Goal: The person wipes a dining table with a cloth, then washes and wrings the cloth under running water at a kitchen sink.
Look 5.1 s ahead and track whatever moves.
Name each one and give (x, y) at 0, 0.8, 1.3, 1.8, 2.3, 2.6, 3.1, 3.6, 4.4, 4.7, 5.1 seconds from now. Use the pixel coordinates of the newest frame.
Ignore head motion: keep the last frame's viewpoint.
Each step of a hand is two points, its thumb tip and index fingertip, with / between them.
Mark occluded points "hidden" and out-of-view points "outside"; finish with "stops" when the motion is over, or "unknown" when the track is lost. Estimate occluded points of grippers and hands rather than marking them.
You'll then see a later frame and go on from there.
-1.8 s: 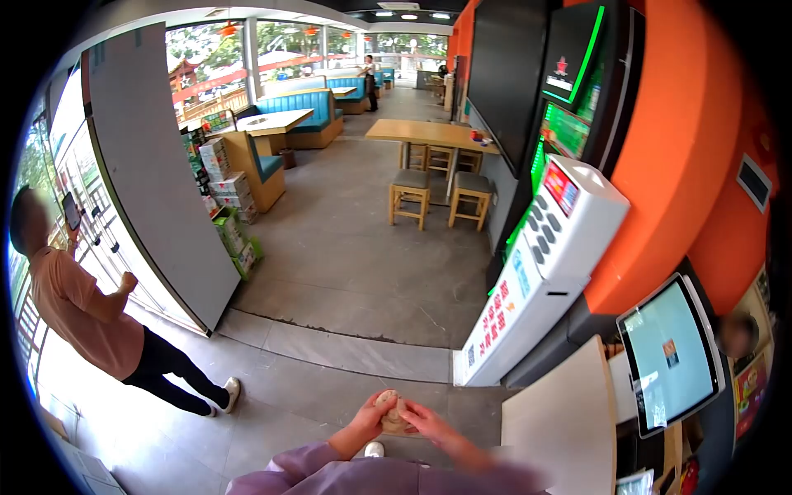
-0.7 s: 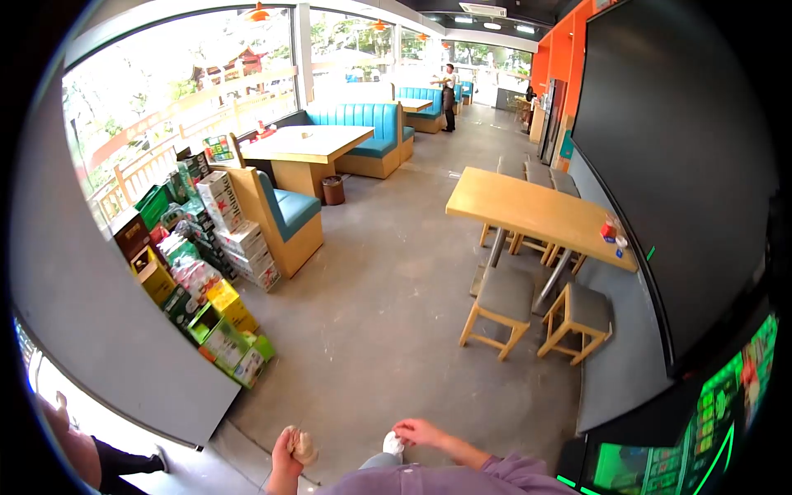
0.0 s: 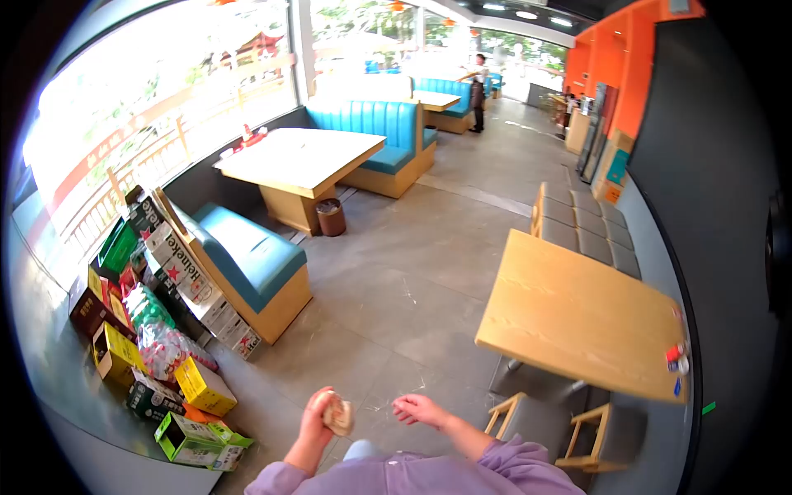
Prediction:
beige cleaning cloth: (337, 415) (435, 186) (444, 143) (462, 117) (457, 103) (459, 94) (457, 95) (446, 88) (434, 94) stops
left hand: (327, 397)/(330, 389) (434, 176)/(435, 178) (433, 142)/(435, 144) (462, 114)/(464, 116) (449, 105)/(449, 104) (450, 94)/(450, 93) (449, 99)/(449, 99) (441, 91)/(438, 92) (432, 99)/(430, 99) stops
right hand: (398, 403)/(393, 407) (440, 188)/(436, 192) (454, 136)/(448, 140) (467, 116)/(465, 118) (462, 101)/(463, 101) (465, 92)/(466, 93) (461, 90)/(462, 90) (448, 86)/(449, 84) (433, 94)/(432, 93) (441, 95)/(441, 94) (439, 97)/(437, 96)

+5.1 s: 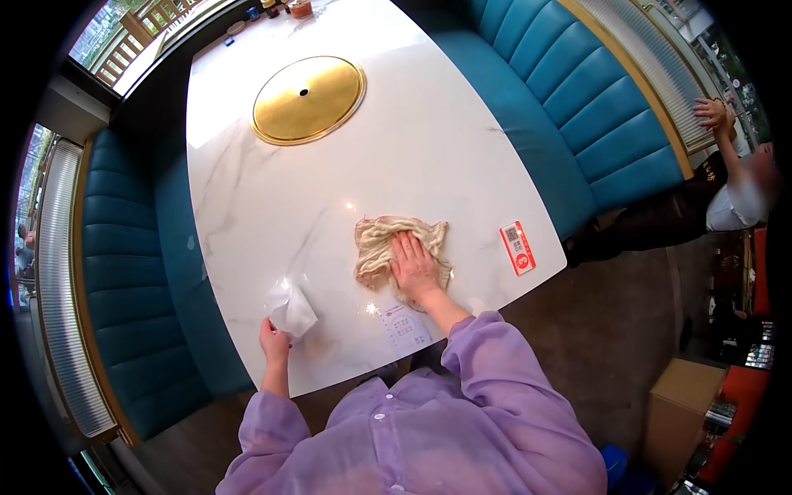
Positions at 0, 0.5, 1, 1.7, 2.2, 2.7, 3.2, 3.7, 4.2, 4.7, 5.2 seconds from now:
beige cleaning cloth: (398, 252) (426, 282) (519, 223) (515, 232) (521, 221) (537, 258) (405, 299) (463, 141) (447, 142) (301, 284) (330, 261)
white plastic tissue pack: (291, 309) (295, 309) (295, 309) (295, 309) (295, 309) (295, 309) (295, 309) (295, 309) (295, 307) (278, 382) (288, 419)
left hand: (280, 324)/(278, 318) (274, 322)/(258, 317) (421, 335)/(422, 327) (511, 470)/(498, 463) (470, 422)/(464, 422) (491, 418)/(489, 418) (370, 396)/(382, 392) (295, 324)/(263, 316) (298, 311)/(266, 298) (271, 398)/(251, 393) (281, 433)/(265, 426)
right hand: (393, 261)/(398, 236) (395, 303)/(403, 276) (514, 211)/(532, 201) (519, 221)/(520, 207) (490, 188)/(512, 177) (505, 269)/(520, 254) (382, 309)/(374, 287) (432, 122)/(447, 110) (435, 134)/(443, 119) (310, 317)/(290, 307) (311, 291)/(304, 269)

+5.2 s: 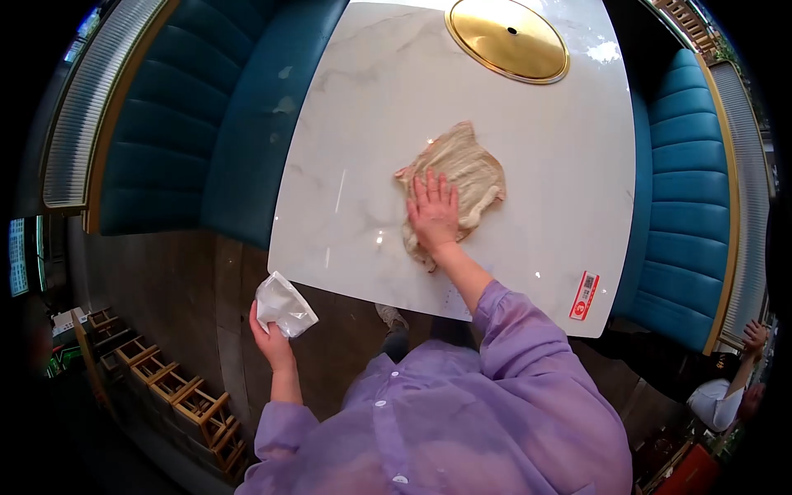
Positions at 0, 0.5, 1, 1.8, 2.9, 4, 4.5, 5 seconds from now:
beige cleaning cloth: (453, 188) (550, 292) (324, 257) (383, 166) (497, 131) (569, 74) (606, 286) (534, 286)
white plastic tissue pack: (285, 306) (289, 316) (278, 354) (313, 279) (358, 225) (354, 218) (363, 212) (364, 232)
left hand: (271, 318)/(257, 301) (271, 325)/(263, 306) (263, 363)/(252, 349) (290, 281)/(284, 264) (340, 224)/(332, 202) (334, 214)/(331, 197) (343, 202)/(344, 185) (341, 231)/(336, 208)
right hand: (413, 200)/(422, 176) (537, 308)/(555, 295) (303, 294)/(291, 274) (349, 185)/(346, 161) (524, 118)/(541, 116) (569, 76)/(577, 65) (608, 284)/(618, 281) (518, 303)/(533, 285)

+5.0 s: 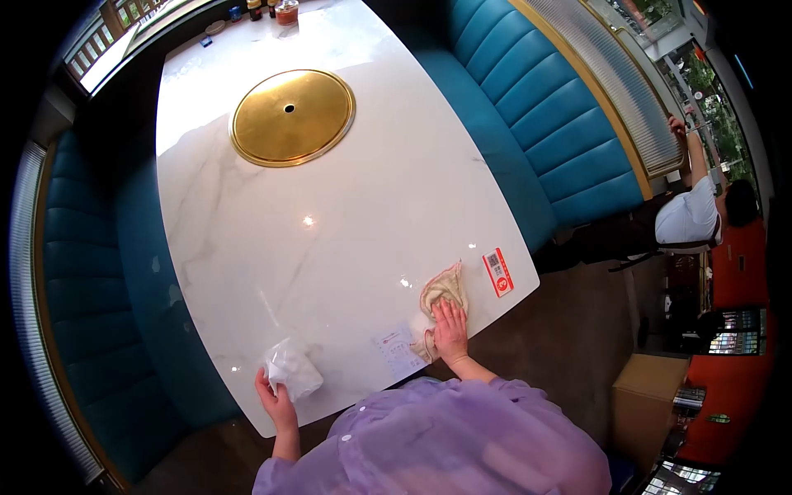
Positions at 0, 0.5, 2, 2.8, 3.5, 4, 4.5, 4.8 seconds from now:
beige cleaning cloth: (442, 306) (473, 191) (400, 110) (328, 34) (341, 3) (321, 60) (248, 67) (242, 145)
white plastic tissue pack: (292, 370) (343, 360) stops
left hand: (278, 383)/(262, 369) (341, 367)/(317, 366) (488, 321)/(483, 334) (461, 250)/(461, 267) (393, 98)/(383, 108) (406, 88)/(397, 97) (448, 115)/(443, 125) (423, 108)/(415, 117)
right hand: (440, 326)/(440, 306) (465, 193)/(458, 179) (414, 128)/(398, 119) (330, 35)/(319, 33) (343, 2)/outside (343, 65)/(326, 63) (249, 80)/(236, 75) (262, 148)/(245, 158)

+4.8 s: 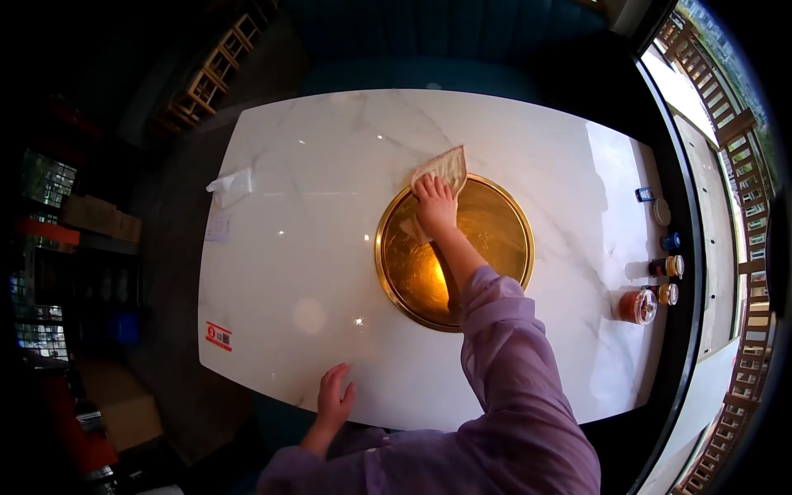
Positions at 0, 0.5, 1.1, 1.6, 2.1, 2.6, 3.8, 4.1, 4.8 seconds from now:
beige cleaning cloth: (437, 183) (532, 318) (328, 186) (324, 278) (201, 306) (201, 246) (243, 133) (253, 113) (308, 117)
left hand: (354, 387)/(347, 370) (356, 374)/(352, 360) (280, 382)/(272, 369) (194, 331)/(189, 321) (184, 370)/(179, 362) (167, 296)/(168, 288) (235, 162)/(249, 156) (251, 105)/(260, 103) (291, 121)/(298, 128)
right hand: (422, 203)/(418, 181) (534, 325)/(541, 304) (324, 205)/(317, 186) (322, 283)/(323, 264) (205, 322)/(195, 311) (200, 254)/(199, 239) (223, 139)/(232, 127) (255, 115)/(264, 111) (264, 131)/(269, 137)

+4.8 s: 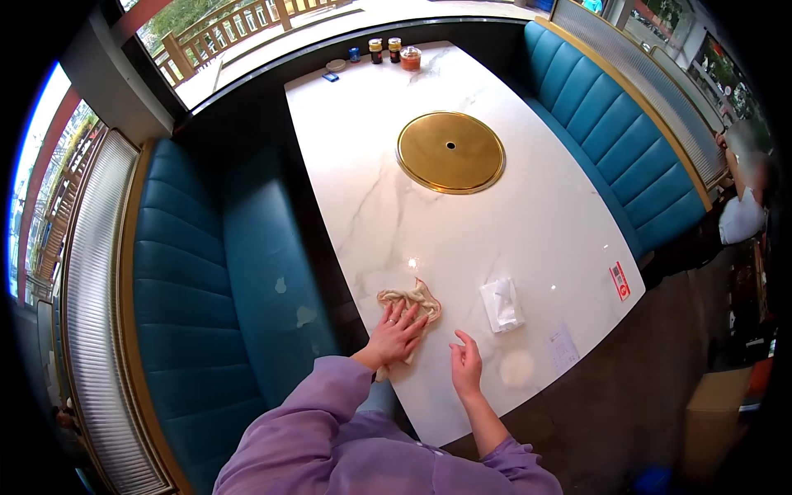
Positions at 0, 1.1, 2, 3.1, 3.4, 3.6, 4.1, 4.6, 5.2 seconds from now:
beige cleaning cloth: (407, 316) (337, 122) (305, 75) (353, 68) (344, 68) (317, 75) (312, 72) (312, 69) (301, 75)
blue bottle opener: (330, 77) (330, 77) (344, 77) (381, 86) (378, 78) (366, 67) stops
left hand: (419, 339)/(426, 317) (341, 134)/(346, 122) (311, 82)/(312, 77) (356, 77)/(359, 69) (344, 77)/(347, 70) (315, 83)/(317, 75) (312, 78)/(313, 74) (317, 72)/(321, 64) (299, 76)/(301, 72)
right hand: (455, 346)/(458, 333) (374, 168)/(373, 167) (341, 80)/(344, 75) (373, 88)/(379, 85) (374, 80)/(377, 75) (362, 70)/(366, 65) (367, 77)/(368, 75) (342, 76)/(342, 75) (382, 69)/(387, 68)

